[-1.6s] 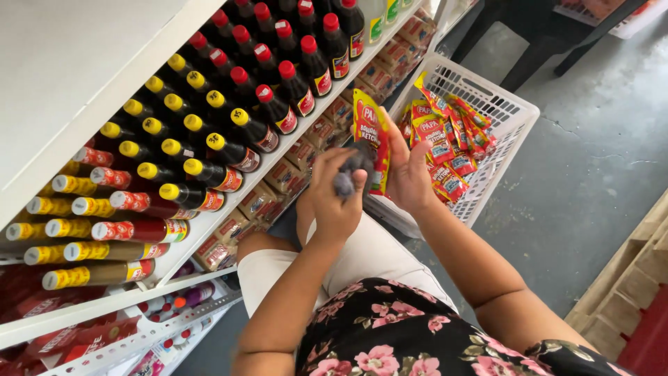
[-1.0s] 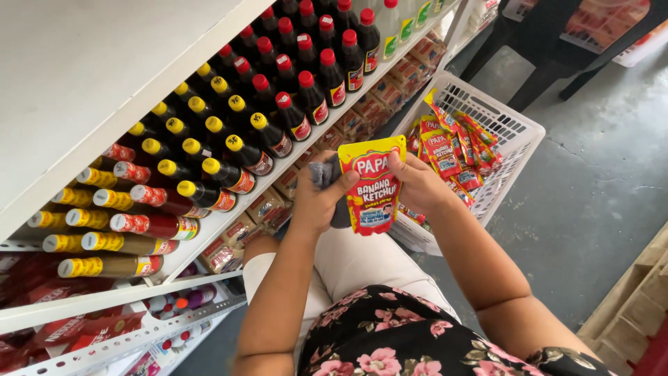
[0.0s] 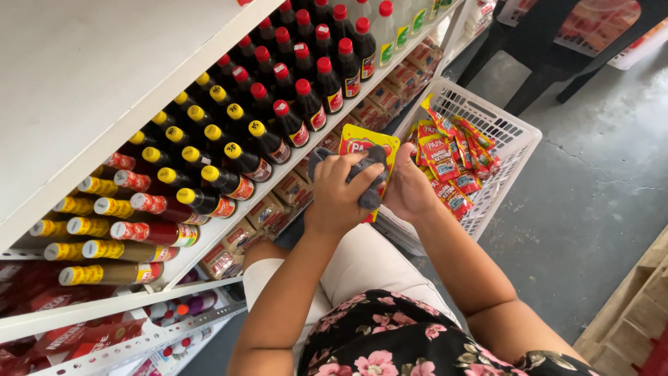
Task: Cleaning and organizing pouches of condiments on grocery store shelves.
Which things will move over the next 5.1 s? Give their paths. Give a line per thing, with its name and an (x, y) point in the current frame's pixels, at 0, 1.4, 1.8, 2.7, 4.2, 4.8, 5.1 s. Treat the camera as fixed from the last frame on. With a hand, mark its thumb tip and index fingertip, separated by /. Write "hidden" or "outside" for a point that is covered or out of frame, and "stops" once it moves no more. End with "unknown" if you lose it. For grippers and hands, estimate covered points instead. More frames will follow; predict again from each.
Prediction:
gray cleaning cloth: (360, 175) (313, 191) (333, 197) (327, 210) outside outside outside
red and yellow banana ketchup pouch: (368, 167) (379, 136) (379, 137) (374, 148) outside outside outside
left hand: (381, 184)/(380, 167) (341, 171)/(315, 159) (356, 180)/(338, 167) (351, 201)/(338, 189) outside outside outside
right hand: (408, 146)/(365, 150) (395, 113)/(383, 113) (394, 115)/(379, 117) (389, 118)/(378, 121) (129, 28)/(130, 26) (113, 41)/outside (110, 48)/outside

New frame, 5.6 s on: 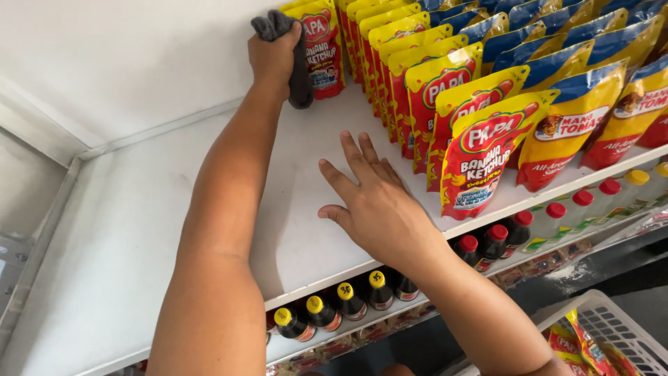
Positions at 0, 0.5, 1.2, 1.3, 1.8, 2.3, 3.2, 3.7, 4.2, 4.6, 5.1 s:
gray cleaning cloth: (290, 52) (290, 50) (323, 96) (395, 205) outside outside (516, 369) outside outside outside outside
red and yellow banana ketchup pouch: (319, 50) (320, 48) (346, 99) (363, 132) hidden hidden hidden hidden hidden hidden hidden
red and yellow banana ketchup pouch: hidden hidden hidden hidden hidden (544, 374) outside outside outside outside outside
left hand: (298, 22)/(294, 27) (298, 20)/(288, 27) (297, 22)/outside (444, 217)/(339, 171) outside/(557, 358) outside/(526, 372) (518, 368)/(522, 352) outside outside outside outside/(480, 373)
right hand: (322, 216)/(324, 164) (323, 211)/(325, 161) (358, 246)/(360, 231) (415, 318)/(418, 308) outside outside outside outside outside outside outside

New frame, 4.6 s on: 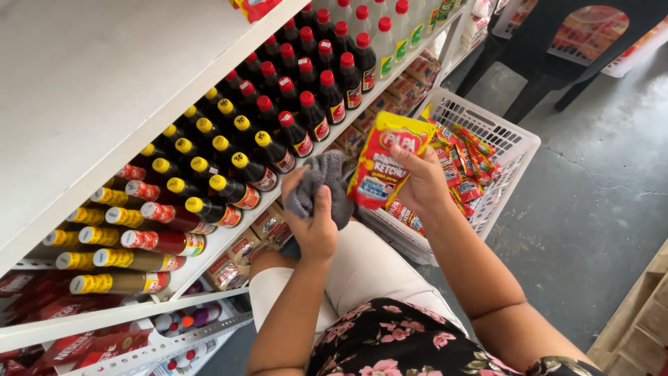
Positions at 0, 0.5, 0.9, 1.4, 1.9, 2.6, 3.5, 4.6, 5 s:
gray cleaning cloth: (324, 188) (312, 160) (329, 164) (346, 159) (352, 162) (345, 160) (352, 182) (341, 152) (331, 149)
red and yellow banana ketchup pouch: (388, 161) (378, 181) (371, 202) (374, 195) (375, 197) (377, 194) (393, 202) (377, 187) (386, 187)
left hand: (324, 190)/(309, 171) (292, 156)/(298, 133) (303, 149)/(317, 143) (335, 159)/(314, 142) (342, 164)/(331, 160) (324, 158)/(322, 145) (366, 212)/(349, 168) (338, 164)/(324, 138) (298, 151)/(296, 140)
right hand: (395, 148)/(392, 132) (390, 160)/(376, 153) (376, 195)/(349, 175) (379, 185)/(367, 154) (372, 187)/(361, 168) (377, 179)/(367, 168) (396, 197)/(374, 180) (373, 179)/(365, 154) (382, 180)/(373, 155)

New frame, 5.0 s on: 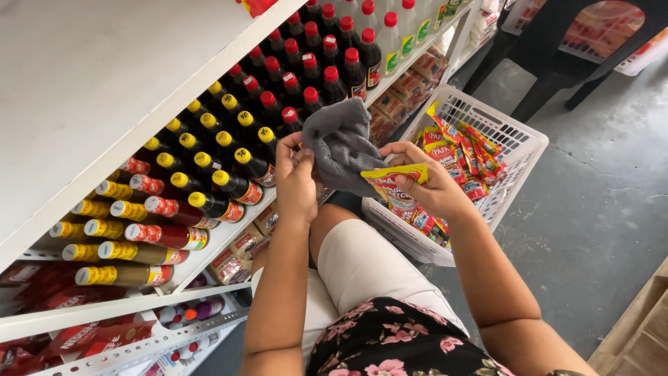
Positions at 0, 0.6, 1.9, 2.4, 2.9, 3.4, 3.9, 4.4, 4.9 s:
gray cleaning cloth: (340, 146) (344, 148) (343, 155) (356, 155) (388, 163) (387, 161) (366, 140) (331, 136) (337, 134)
red and yellow banana ketchup pouch: (396, 186) (385, 196) (396, 196) (425, 165) (437, 160) (442, 161) (456, 159) (420, 195) (411, 190)
left hand: (307, 148)/(305, 136) (324, 145)/(325, 133) (338, 152)/(329, 122) (315, 147)/(303, 130) (348, 156)/(341, 153) (357, 164)/(357, 154) (310, 152)/(297, 121) (309, 136)/(303, 87) (316, 136)/(311, 103)
right hand: (392, 178)/(384, 154) (383, 196)/(374, 178) (394, 188)/(378, 182) (436, 152)/(424, 135) (453, 148)/(439, 127) (464, 152)/(449, 127) (478, 145)/(458, 122) (426, 179)/(410, 174) (423, 174)/(402, 169)

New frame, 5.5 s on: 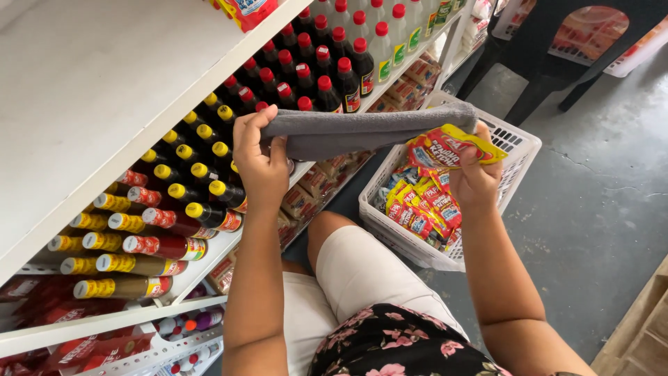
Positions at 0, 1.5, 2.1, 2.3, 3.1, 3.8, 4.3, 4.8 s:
gray cleaning cloth: (360, 129) (325, 147) (348, 161) (354, 165) (346, 150) (273, 160) (77, 59) outside
red and yellow banana ketchup pouch: (449, 149) (381, 164) (364, 195) (367, 202) (373, 166) (334, 168) (205, 48) outside
left hand: (284, 138)/(279, 112) (313, 146)/(297, 142) (331, 157)/(323, 132) (335, 164)/(341, 143) (363, 167)/(347, 139) (300, 168)/(276, 144) (88, 20)/outside outside
right hand: (473, 149)/(463, 120) (380, 156)/(369, 134) (362, 199)/(351, 190) (367, 202)/(355, 201) (383, 135)/(362, 137) (335, 139)/(302, 134) (209, 11)/(223, 38) (107, 52)/(106, 42)

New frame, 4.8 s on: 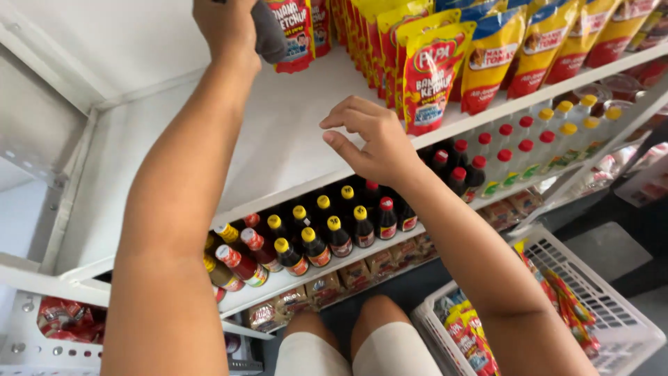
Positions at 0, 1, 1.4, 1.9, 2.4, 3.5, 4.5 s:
gray cleaning cloth: (265, 29) (275, 13) (273, 8) outside (498, 238) (472, 321) (458, 280)
red and yellow banana ketchup pouch: (291, 26) (308, 32) (309, 30) (303, 32) (303, 32) hidden hidden
left hand: outside (290, 5)/(270, 3) (291, 4)/(261, 2) outside (494, 261)/(472, 217) (469, 322)/(470, 311) (452, 280)/(464, 256)
right hand: (326, 134)/(327, 127) (307, 140)/(305, 120) (309, 136)/(305, 117) (302, 142)/(305, 124) (502, 297)/(482, 256) (513, 282)/(522, 272) (503, 292)/(517, 283)

